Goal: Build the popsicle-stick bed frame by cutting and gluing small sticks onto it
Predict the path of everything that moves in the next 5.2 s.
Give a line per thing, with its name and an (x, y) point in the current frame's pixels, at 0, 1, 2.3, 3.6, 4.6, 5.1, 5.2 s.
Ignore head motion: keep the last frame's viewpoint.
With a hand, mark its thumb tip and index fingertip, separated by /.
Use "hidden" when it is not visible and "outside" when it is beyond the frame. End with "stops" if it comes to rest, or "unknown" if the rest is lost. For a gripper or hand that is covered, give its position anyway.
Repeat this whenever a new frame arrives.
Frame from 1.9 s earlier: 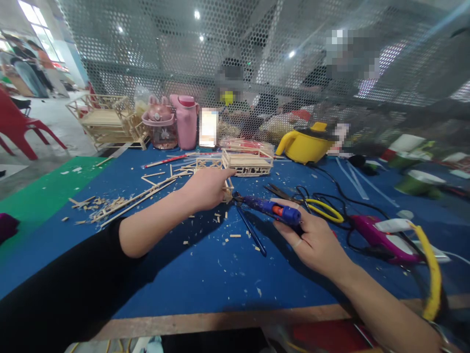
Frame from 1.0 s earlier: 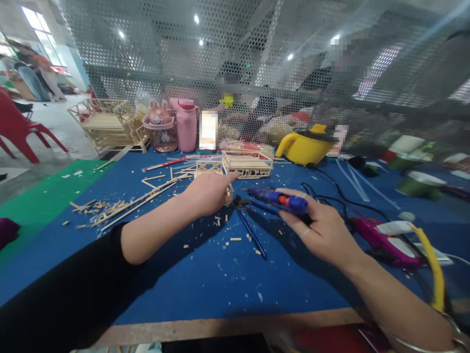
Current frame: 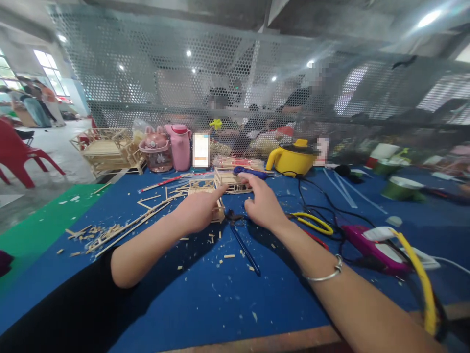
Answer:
right hand: (251, 199)/(238, 176) (225, 225)/(223, 213) stops

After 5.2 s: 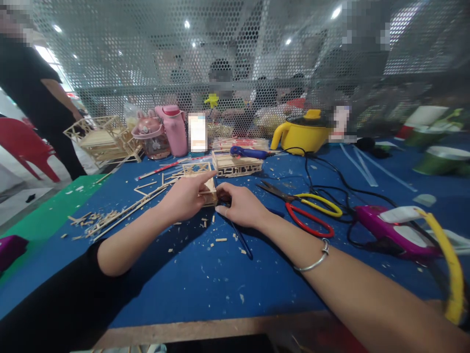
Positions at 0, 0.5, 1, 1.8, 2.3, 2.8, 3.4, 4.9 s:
left hand: (203, 196)/(217, 171) (203, 197)/(217, 173) (208, 197)/(217, 170) (211, 200)/(219, 174) (208, 201)/(219, 174) (210, 200)/(219, 171) (186, 206)/(195, 172) (193, 214)/(187, 207)
right hand: (219, 208)/(215, 197) (218, 205)/(214, 197) (219, 201)/(214, 199) (216, 200)/(214, 200) (218, 203)/(215, 197) (224, 205)/(216, 187) (218, 203)/(223, 201) (211, 202)/(216, 208)

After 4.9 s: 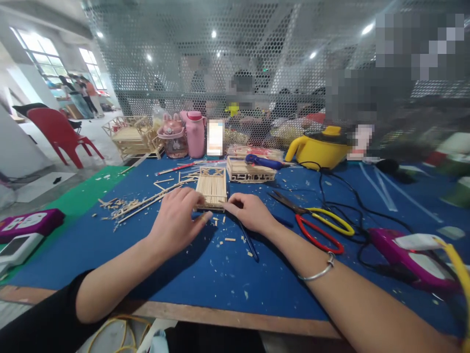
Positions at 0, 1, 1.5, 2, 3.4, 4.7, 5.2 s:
left hand: (208, 213)/(203, 205) (217, 198)/(231, 174) (211, 201)/(228, 172) (185, 182)/(184, 174) (217, 225)/(219, 200) (216, 225)/(220, 201) (215, 221)/(217, 211)
right hand: (224, 204)/(228, 210) (233, 209)/(227, 211) (255, 209)/(248, 204) (264, 199)/(252, 190) (227, 204)/(225, 185) (223, 206)/(221, 184) (242, 192)/(244, 175)

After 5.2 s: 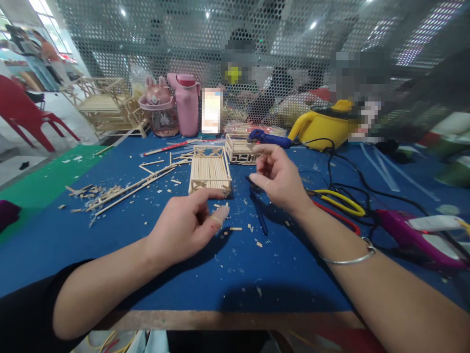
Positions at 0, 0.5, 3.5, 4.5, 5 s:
blue hot glue gun: (270, 139) (270, 139) hidden hidden (284, 170)
left hand: (221, 210)/(222, 197) (176, 159)/(176, 151) unknown
right hand: (251, 174)/(254, 152) (309, 146)/(301, 132) unknown

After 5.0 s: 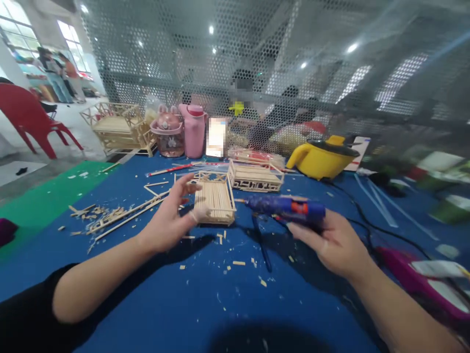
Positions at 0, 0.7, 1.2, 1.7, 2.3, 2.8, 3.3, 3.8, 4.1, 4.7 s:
blue hot glue gun: (286, 208) (279, 233) (279, 231) (284, 230) (260, 258) (261, 259) (262, 258) (310, 224) (286, 172) (263, 169)
left hand: (202, 201)/(198, 173) (205, 229)/(205, 187) (206, 229)/(205, 187) (206, 230)/(204, 187) (205, 228)/(204, 187) (203, 224)/(205, 186) (203, 224)/(206, 188) (203, 224)/(205, 188) (203, 223)/(207, 188) (192, 223)/(204, 182)
right hand: (285, 218)/(279, 208) (286, 240)/(269, 220) (283, 238)/(269, 218) (287, 237)/(272, 218) (283, 256)/(259, 239) (281, 257)/(259, 240) (283, 256)/(259, 239) (303, 224)/(296, 207) (290, 180)/(281, 165) (273, 173)/(270, 150)

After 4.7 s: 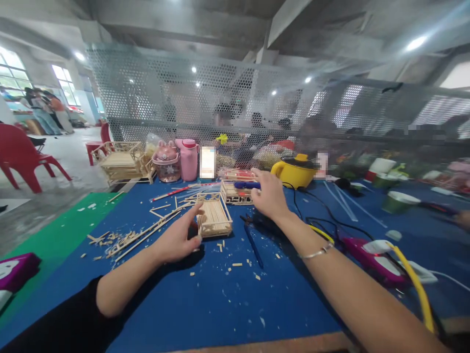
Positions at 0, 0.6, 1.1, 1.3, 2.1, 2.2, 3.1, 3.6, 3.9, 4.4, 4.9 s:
blue hot glue gun: (248, 185) (249, 185) (249, 185) (249, 185) (249, 185) (249, 185) (249, 185) (242, 184) (250, 194) (273, 226) (255, 249)
left hand: (197, 235)/(203, 201) (186, 212)/(186, 203) (191, 214)/(191, 212) (189, 213)/(194, 209) (194, 216)/(195, 204) (194, 216)/(196, 205) (226, 242)/(230, 245) (185, 210)/(187, 220) (189, 214)/(194, 222) (191, 214)/(195, 219) (189, 209)/(192, 216)
right hand: (254, 189)/(250, 171) (244, 241)/(237, 242) (226, 246)/(219, 241) (220, 245)/(217, 246) (229, 252)/(227, 253) (231, 253)/(230, 254) (224, 246)/(222, 248) (243, 188)/(243, 177) unknown

